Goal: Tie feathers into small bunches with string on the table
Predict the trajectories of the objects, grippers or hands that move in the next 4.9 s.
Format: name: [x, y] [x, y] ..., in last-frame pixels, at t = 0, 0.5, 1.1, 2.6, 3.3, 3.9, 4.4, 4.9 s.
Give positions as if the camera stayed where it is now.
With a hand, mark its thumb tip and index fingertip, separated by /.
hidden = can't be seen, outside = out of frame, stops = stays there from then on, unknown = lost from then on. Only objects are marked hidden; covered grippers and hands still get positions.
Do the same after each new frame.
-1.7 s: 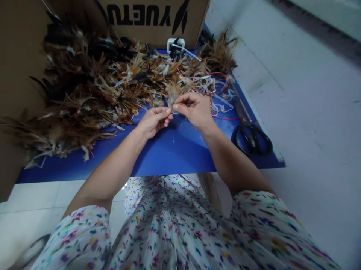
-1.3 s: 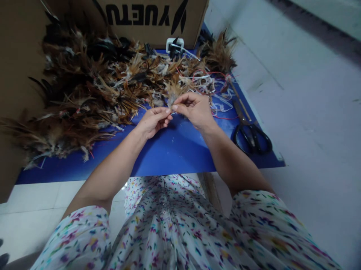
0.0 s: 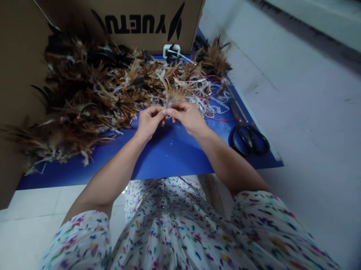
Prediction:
small bunch of brown feathers: [171, 100] [173, 100] [174, 100] [175, 99] [158, 90] [157, 89] [157, 91] [164, 93]
left hand: [171, 108]/[167, 116] [172, 110]/[169, 116] [175, 113]/[169, 120] [173, 116]/[169, 118] [162, 102]/[158, 105] [161, 101]/[157, 106] [160, 101]/[156, 106] [167, 106]/[161, 109]
right hand: [163, 110]/[168, 113] [165, 107]/[172, 114] [166, 110]/[170, 114] [167, 111]/[170, 113] [188, 98]/[185, 99] [174, 103]/[171, 105] [178, 103]/[177, 102] [171, 111]/[171, 107]

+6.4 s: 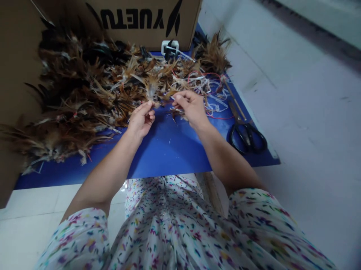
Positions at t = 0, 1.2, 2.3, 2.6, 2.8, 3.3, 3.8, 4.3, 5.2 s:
small bunch of brown feathers: [152, 89] [164, 95] [154, 90] [133, 80] [126, 78] [131, 80] [143, 85] [143, 86] [148, 82]
single brown feather: [169, 95] [168, 97] [171, 95] [174, 111] [171, 113] [174, 115] [174, 115] [174, 115] hidden
left hand: [155, 100]/[152, 104] [168, 107]/[163, 112] [158, 102]/[154, 107] [141, 91]/[138, 97] [135, 88]/[133, 95] [139, 89]/[137, 95] [148, 96]/[146, 101] [149, 98]/[146, 103] [151, 93]/[148, 96]
right hand: [172, 93]/[171, 99] [167, 102]/[167, 106] [177, 95]/[178, 96] [173, 114]/[173, 111] [175, 112]/[176, 115] [182, 103]/[179, 102] [185, 100]/[181, 93] [186, 94]/[182, 93] [155, 122]/[150, 115]

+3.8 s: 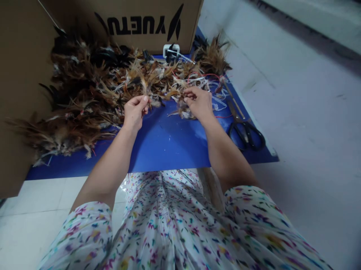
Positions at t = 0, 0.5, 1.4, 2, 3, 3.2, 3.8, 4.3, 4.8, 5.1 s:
small bunch of brown feathers: [145, 85] [145, 85] [150, 82] [134, 70] [163, 103] [163, 101] [166, 101] [160, 102] [155, 95] [141, 87]
left hand: [150, 95]/[148, 100] [151, 97]/[148, 101] [153, 93]/[150, 96] [139, 81]/[136, 83] [161, 113]/[161, 117] [159, 110]/[159, 116] [160, 110]/[161, 114] [152, 112]/[157, 116] [149, 108]/[153, 113] [145, 99]/[142, 105]
right hand: [185, 99]/[181, 93] [185, 94]/[182, 93] [156, 120]/[151, 114] [159, 99]/[156, 96] [144, 99]/[141, 98] [140, 99]/[140, 98] [154, 92]/[155, 95] [121, 103]/[123, 102] [151, 112]/[150, 115] [161, 130]/[156, 129]

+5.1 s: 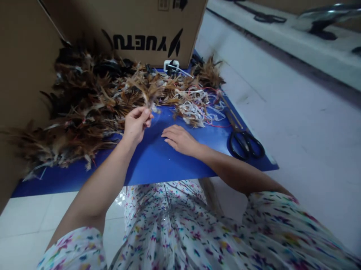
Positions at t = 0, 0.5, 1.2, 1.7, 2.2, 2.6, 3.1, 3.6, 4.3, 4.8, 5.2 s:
small bunch of brown feathers: [149, 97] [144, 97] [156, 105] [158, 105] [154, 103] [140, 96] [145, 99] [139, 97] [139, 95] [134, 91] [138, 94]
red string: [205, 97] [205, 97] [193, 95] [197, 97] [195, 88] [172, 92] [157, 110] [156, 114] [171, 108] [169, 108] [171, 86]
tangle of white strings: [196, 106] [196, 106] [196, 106] [196, 106] [196, 106] [196, 106] [196, 106] [196, 106] [196, 106] [192, 115] [189, 93]
left hand: [153, 109]/[148, 115] [149, 106]/[144, 113] [157, 113]/[155, 117] [158, 114]/[157, 117] [155, 112]/[154, 116] [146, 106]/[143, 111] [153, 110]/[148, 114] [145, 107]/[142, 111] [146, 105]/[143, 111] [140, 100]/[137, 106] [142, 102]/[139, 106]
right hand: [165, 139]/[160, 137] [183, 125]/[179, 123] [189, 98]/[187, 93] [193, 95]/[193, 93] [195, 75]/[190, 67] [164, 92]/[167, 82] [156, 115]/[152, 104] [159, 120]/[152, 114] [185, 73]/[183, 76] [189, 118]/[188, 111] [185, 76]/[185, 78]

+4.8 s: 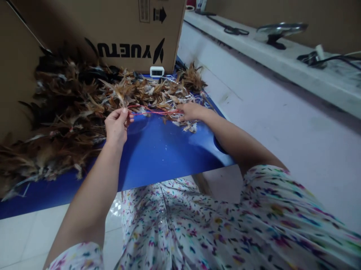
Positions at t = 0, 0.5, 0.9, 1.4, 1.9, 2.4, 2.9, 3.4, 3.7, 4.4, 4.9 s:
small bunch of brown feathers: [122, 97] [126, 100] [128, 100] [130, 101] [132, 102] [132, 102] [134, 103] [136, 103] stops
red string: [158, 112] [158, 91] [153, 107] stops
tangle of white strings: [180, 117] [176, 97] [175, 103] [173, 103] [175, 100] [178, 98] [177, 98] [172, 102] [171, 102] [174, 103] [169, 103]
left hand: [129, 106]/[127, 112] [131, 107]/[128, 112] [134, 108]/[131, 113] [136, 110]/[134, 115] [138, 111]/[134, 116] [139, 113]/[135, 116] [140, 113]/[136, 117] [141, 113]/[138, 118] stops
right hand: [178, 120]/[176, 113] [171, 82]/[171, 83] [174, 82]/[175, 82] [195, 101]/[190, 99] [198, 92]/[195, 92] [197, 81]/[200, 81] [195, 85]/[196, 85] [179, 95]/[177, 97] [180, 94]/[177, 95] [193, 119]/[192, 120] [207, 99]/[207, 98]

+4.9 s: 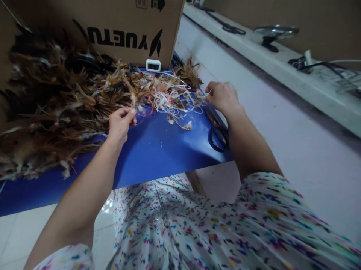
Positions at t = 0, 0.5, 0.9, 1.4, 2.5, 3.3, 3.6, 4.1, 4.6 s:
red string: [149, 100] [149, 100] [150, 103] [152, 106] [154, 101] [152, 104] [158, 92] [157, 98] [157, 98]
pale fluffy feather: [200, 95] [168, 93] [60, 114] hidden hidden hidden hidden hidden hidden
right hand: [204, 96]/[204, 95] [171, 94]/[172, 91] [83, 110]/[77, 112] [155, 107]/[150, 106] [185, 97]/[182, 97] [151, 113]/[150, 114] [170, 99]/[168, 99] [179, 122]/[179, 120] [174, 118]/[172, 121]

